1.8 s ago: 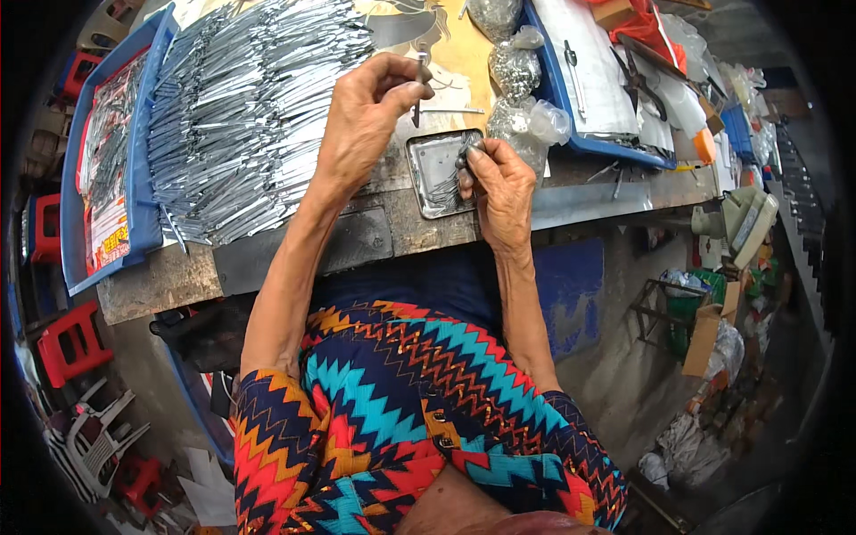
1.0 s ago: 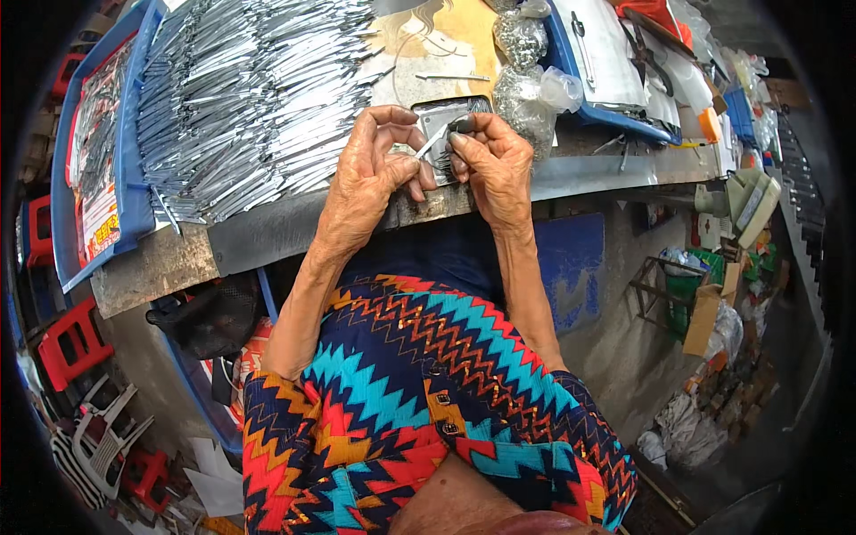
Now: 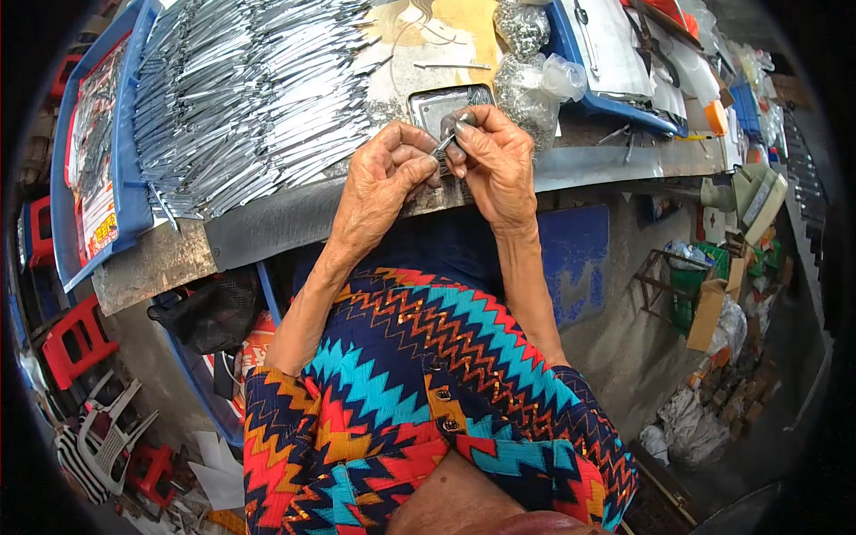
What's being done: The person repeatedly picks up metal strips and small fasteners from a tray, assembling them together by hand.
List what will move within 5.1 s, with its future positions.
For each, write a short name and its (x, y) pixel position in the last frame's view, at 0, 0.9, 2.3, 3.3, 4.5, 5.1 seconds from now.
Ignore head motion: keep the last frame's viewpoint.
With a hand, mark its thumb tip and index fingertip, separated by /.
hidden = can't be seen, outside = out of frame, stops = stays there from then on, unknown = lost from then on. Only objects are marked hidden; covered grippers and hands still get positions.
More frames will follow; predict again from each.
thin silver metal strip: (452, 66) (452, 66) (456, 62) (436, 131) (457, 148) (456, 151)
left hand: (436, 159)/(431, 153) (366, 139)/(366, 123) (436, 60)/(450, 44) (429, 143)/(436, 129) (436, 161)/(448, 149) (433, 162)/(445, 154)
right hand: (465, 129)/(457, 122) (478, 128)/(476, 127) (455, 125)/(463, 119) (480, 112)/(471, 111) (489, 113)/(474, 117) (478, 121)/(468, 124)

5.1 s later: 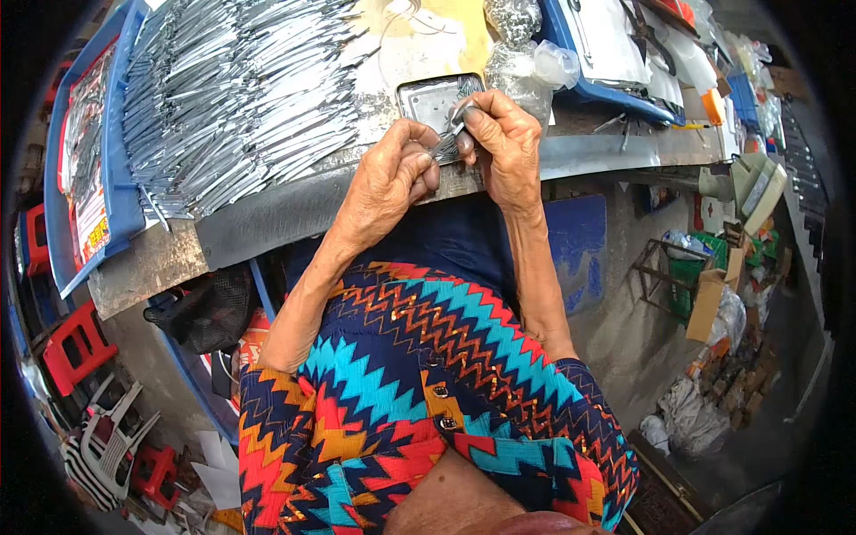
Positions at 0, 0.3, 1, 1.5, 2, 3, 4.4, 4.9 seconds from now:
thin silver metal strip: (447, 142) (446, 140) (422, 157) hidden hidden hidden hidden hidden
thin silver metal strip: hidden hidden hidden hidden hidden hidden (431, 34) (424, 112)
left hand: (424, 154)/(436, 146) (425, 156)/(438, 146) (400, 167)/(412, 164) (287, 77)/(288, 66) (294, 80)/(303, 58) outside (433, 33)/(436, 16) (417, 122)/(427, 114)
right hand: (468, 111)/(458, 114) (475, 110)/(464, 115) (455, 132)/(453, 144) (469, 117)/(469, 111) (437, 138)/(438, 127) (433, 148)/(430, 137) (463, 103)/(453, 94) (461, 86)/(446, 86)

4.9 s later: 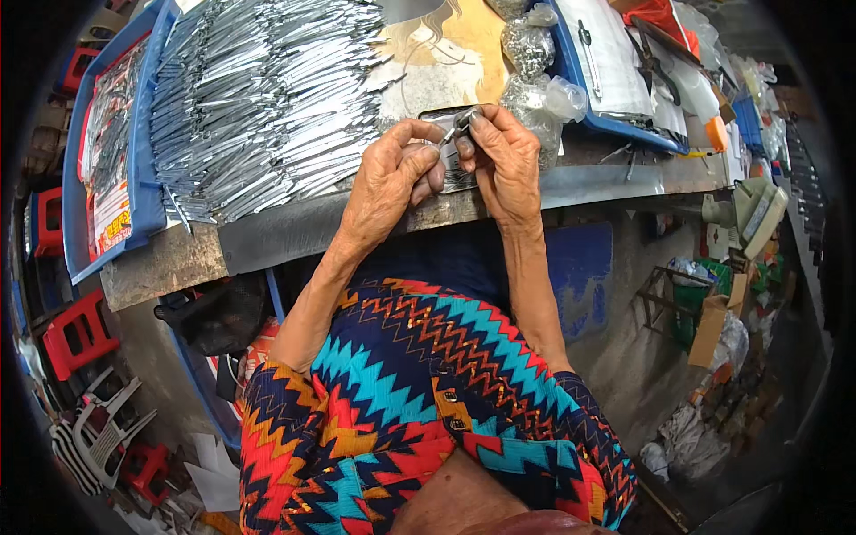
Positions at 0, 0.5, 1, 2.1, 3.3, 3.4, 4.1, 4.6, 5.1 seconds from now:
thin silver metal strip: (443, 140) (446, 153) (449, 159) hidden hidden hidden hidden hidden hidden
left hand: (436, 150)/(445, 142) (433, 163)/(439, 157) (436, 166)/(440, 162) (344, 89)/(347, 80) (367, 209)/(373, 195) (342, 203)/(346, 188) (138, 149)/(116, 139) (139, 153)/(108, 141) (148, 131)/(120, 130)
right hand: (478, 117)/(463, 117) (471, 131)/(457, 128) (466, 141)/(458, 138) (504, 141)/(499, 135) (519, 162)/(525, 149) (520, 163)/(525, 147) (529, 165)/(533, 151) stops

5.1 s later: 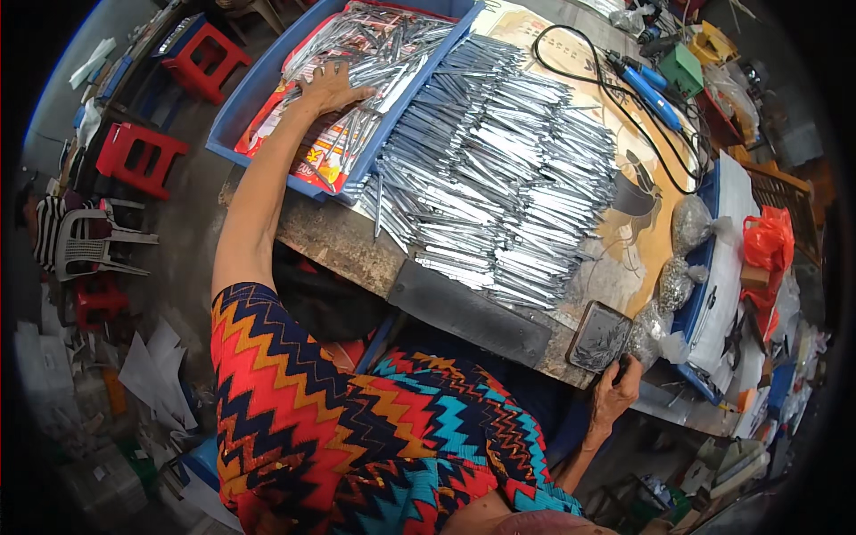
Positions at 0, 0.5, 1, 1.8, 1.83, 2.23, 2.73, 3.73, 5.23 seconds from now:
bunch of silver metal strips: hidden (357, 93) (362, 96) (328, 82) (328, 79) (306, 57) (296, 57) (550, 388) (592, 348)
left hand: (373, 97)/(345, 66) (370, 89)/(352, 72) (368, 86)/(356, 83) (330, 63)/(336, 68) (328, 61)/(334, 65) (306, 49)/(314, 51) (307, 47)/(312, 49) (556, 402)/(549, 402) (625, 346)/(613, 356)
right hand: (621, 364)/(628, 357) (619, 365)/(627, 358) (619, 364)/(626, 357) (627, 370)/(636, 362) (628, 370)/(637, 362) (632, 364)/(640, 358) (597, 327)/(603, 317) (602, 345)/(586, 329) (645, 359)/(635, 330)

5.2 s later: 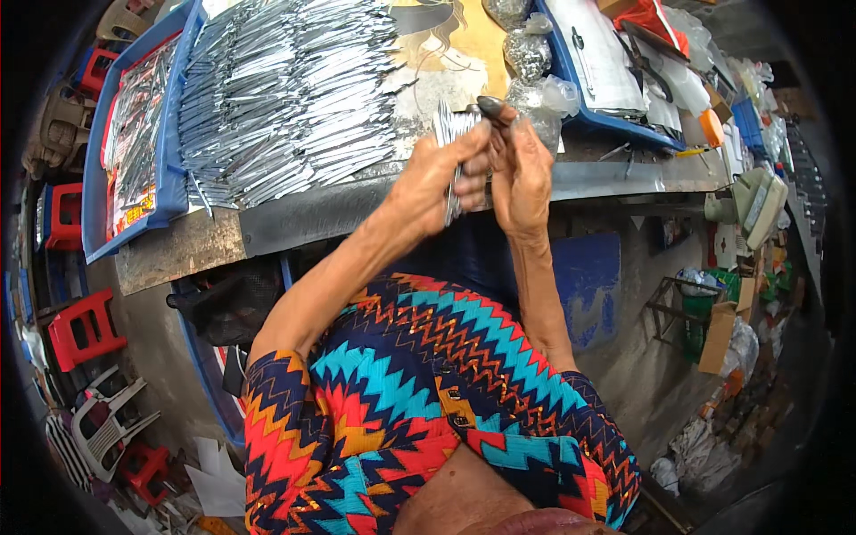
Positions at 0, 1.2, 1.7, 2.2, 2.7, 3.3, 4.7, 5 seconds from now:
bunch of silver metal strips: (452, 154) (466, 66) (468, 77) (461, 78) stops
thin silver metal strip: hidden hidden hidden hidden hidden (439, 120) (455, 129) (471, 136)
left hand: (482, 124)/(481, 145) (477, 73)/(469, 56) (480, 72)/(478, 39) (469, 96)/(464, 85) (495, 81)/(486, 72) (440, 124)/(441, 117) (457, 138)/(456, 132) (468, 140)/(465, 137)
right hand: (522, 123)/(489, 106) (511, 152)/(512, 136) (519, 153)/(518, 139) (518, 153)/(517, 143) (513, 154)/(513, 143) (505, 147)/(507, 140) (492, 129)/(501, 124) (491, 121)/(486, 117)

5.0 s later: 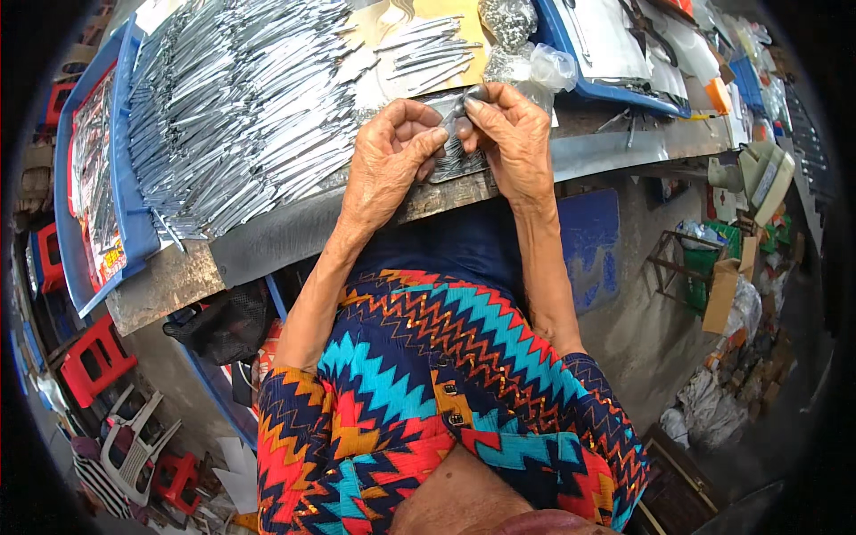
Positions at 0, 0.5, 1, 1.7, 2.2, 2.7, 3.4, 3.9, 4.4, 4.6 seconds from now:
thin silver metal strip: (447, 123) (455, 132) (463, 158) hidden hidden hidden hidden hidden hidden hidden
thin silver metal strip: hidden hidden hidden hidden hidden hidden hidden hidden (411, 83) (412, 114)
left hand: (443, 130)/(440, 124) (446, 140)/(446, 141) (458, 165)/(456, 163) (289, 94)/(294, 83) (300, 102)/(309, 91) (313, 90)/(322, 78) (435, 69)/(434, 58) (439, 70)/(442, 58) (401, 85)/(396, 74) (393, 121)/(395, 107)
right hand: (469, 103)/(463, 98) (478, 105)/(467, 106) (481, 140)/(479, 136) (443, 125)/(443, 117) (434, 141)/(439, 130) (448, 130)/(451, 122) (444, 133)/(455, 120) (464, 119)/(470, 110) (476, 116)/(476, 105) (476, 116)/(471, 104)

